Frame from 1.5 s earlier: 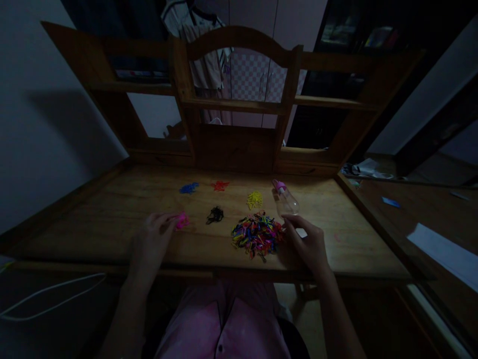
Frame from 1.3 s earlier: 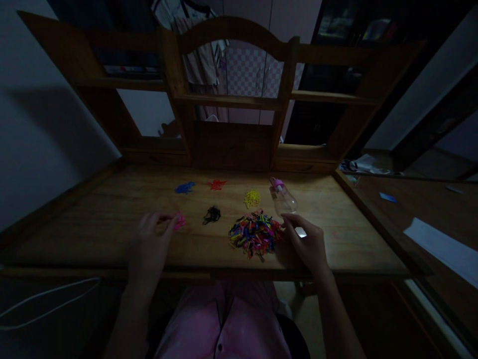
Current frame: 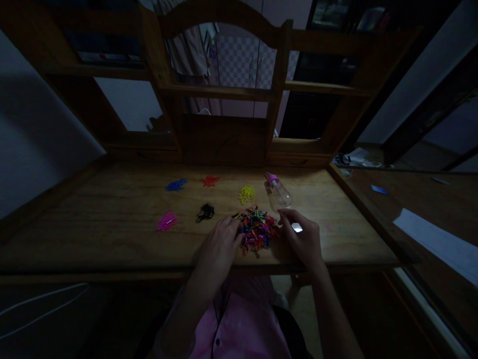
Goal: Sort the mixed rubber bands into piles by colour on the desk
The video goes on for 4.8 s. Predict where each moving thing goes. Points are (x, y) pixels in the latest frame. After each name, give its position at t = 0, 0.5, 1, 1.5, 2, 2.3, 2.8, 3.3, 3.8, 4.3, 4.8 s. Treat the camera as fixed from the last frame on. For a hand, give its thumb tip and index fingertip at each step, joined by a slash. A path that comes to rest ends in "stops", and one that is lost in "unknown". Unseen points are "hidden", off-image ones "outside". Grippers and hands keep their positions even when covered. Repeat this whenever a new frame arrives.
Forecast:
blue rubber band: hidden (244, 225) (187, 186) hidden hidden hidden hidden hidden hidden hidden hidden
yellow rubber band: hidden hidden hidden hidden (233, 231) (235, 231) (234, 230) (229, 226) (242, 226) (239, 212) (237, 196)
left hand: (242, 234)/(244, 231) (243, 226)/(242, 227) (189, 190)/(189, 189) (228, 212)/(231, 203) (231, 235)/(234, 231) (233, 234)/(234, 233) (236, 229)/(231, 230) (231, 224)/(226, 222) (243, 227)/(238, 225) (239, 212)/(237, 211) (233, 199)/(238, 198)
right hand: (284, 219)/(279, 214) (285, 218)/(279, 214) (284, 219)/(279, 214) (282, 220)/(278, 216) (282, 227)/(272, 218) (283, 226)/(273, 218) (283, 226)/(273, 219) (283, 224)/(273, 219) (253, 236)/(244, 228) (274, 225)/(268, 225) (277, 224)/(272, 224)

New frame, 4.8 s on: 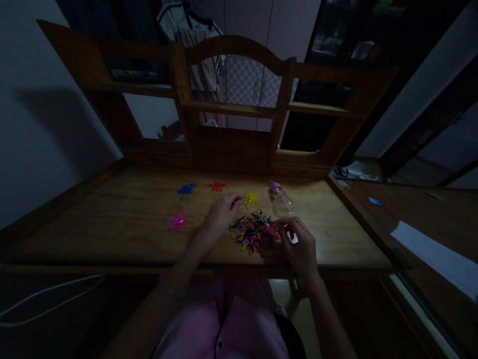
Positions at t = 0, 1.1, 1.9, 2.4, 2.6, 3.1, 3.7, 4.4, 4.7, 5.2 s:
black rubber band: hidden hidden hidden hidden hidden (241, 226) (239, 222) (209, 212) hidden hidden
left hand: (241, 203)/(245, 202) (235, 228)/(244, 216) (247, 237)/(251, 231) (247, 232)/(250, 231) (246, 231)/(247, 231) (241, 227)/(240, 228) (239, 225)/(241, 221) (210, 213)/(210, 207) (218, 215)/(219, 208) (254, 231)/(259, 226)
right hand: (281, 226)/(277, 226) (268, 217)/(255, 216) (284, 222)/(275, 223) (286, 223)/(277, 224) (285, 223)/(277, 224) (285, 224)/(276, 223) (285, 224)/(276, 224) (284, 225)/(275, 224) (284, 224)/(274, 224) (284, 222)/(275, 220)

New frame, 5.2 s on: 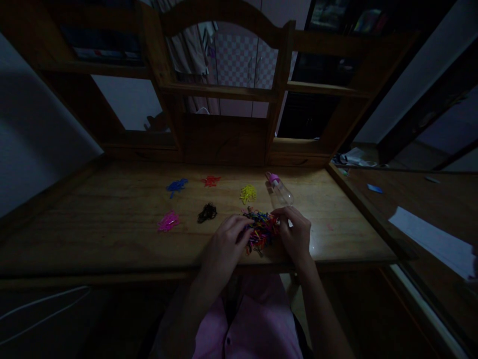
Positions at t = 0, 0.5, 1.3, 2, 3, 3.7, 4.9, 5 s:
yellow rubber band: hidden hidden hidden hidden hidden (263, 214) (252, 204) (248, 198)
left hand: (251, 229)/(256, 224) (266, 225)/(269, 221) (257, 223)/(260, 222) (255, 226)/(256, 227) (260, 227)/(262, 223) (254, 218)/(259, 216) (232, 233)/(235, 232) (232, 232)/(236, 232)
right hand: (284, 218)/(274, 216) (284, 217)/(275, 208) (283, 216)/(273, 211) (283, 216)/(273, 213) (284, 218)/(273, 214) (275, 220)/(268, 214) (256, 202)/(260, 204) (251, 196)/(255, 199)

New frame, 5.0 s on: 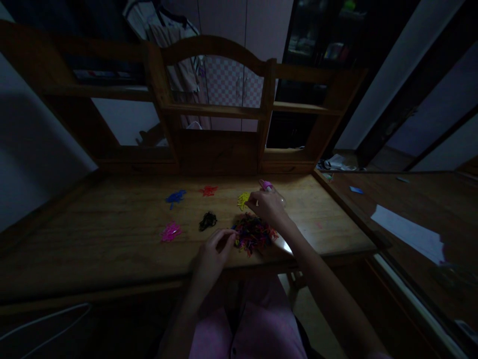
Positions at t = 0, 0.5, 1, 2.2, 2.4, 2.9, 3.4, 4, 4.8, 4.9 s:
right hand: (248, 202)/(252, 204) (264, 208)/(259, 209) (267, 223)/(259, 215) (263, 218)/(254, 215) (271, 221)/(263, 215) (274, 237)/(266, 228) (277, 234)/(270, 230) (282, 234)/(280, 232) (269, 228)/(266, 228) (269, 227)/(266, 228)

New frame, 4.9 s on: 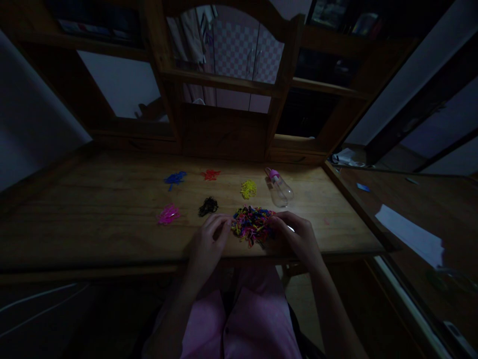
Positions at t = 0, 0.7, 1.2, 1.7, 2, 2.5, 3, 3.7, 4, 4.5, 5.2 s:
pink rubber band: (269, 219) (271, 211) (206, 196) hidden hidden hidden hidden hidden hidden hidden hidden
left hand: (230, 222)/(235, 223) (229, 221)/(235, 223) (240, 230)/(239, 243) (238, 231)/(244, 234) (238, 229)/(240, 239) stops
right hand: (275, 219)/(271, 220) (274, 210)/(274, 214) (209, 193)/(211, 193) (179, 191)/(179, 196) (261, 184)/(256, 188) (281, 220)/(273, 216) (281, 216)/(279, 216) (282, 219)/(284, 218) (279, 218)/(277, 216) (279, 215)/(279, 216) (279, 223)/(277, 220)

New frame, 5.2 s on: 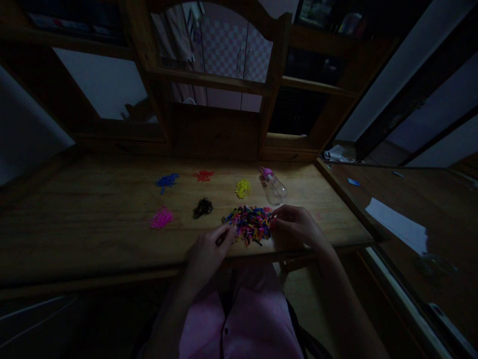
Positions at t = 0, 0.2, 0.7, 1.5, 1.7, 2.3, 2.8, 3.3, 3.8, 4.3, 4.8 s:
right hand: (274, 221)/(272, 218) (272, 219)/(271, 219) (279, 214)/(276, 213) (279, 221)/(275, 220) (283, 219)/(280, 220) (273, 219)/(272, 219) (278, 214)/(279, 216) (281, 222)/(281, 220) (276, 223)/(272, 220) stops

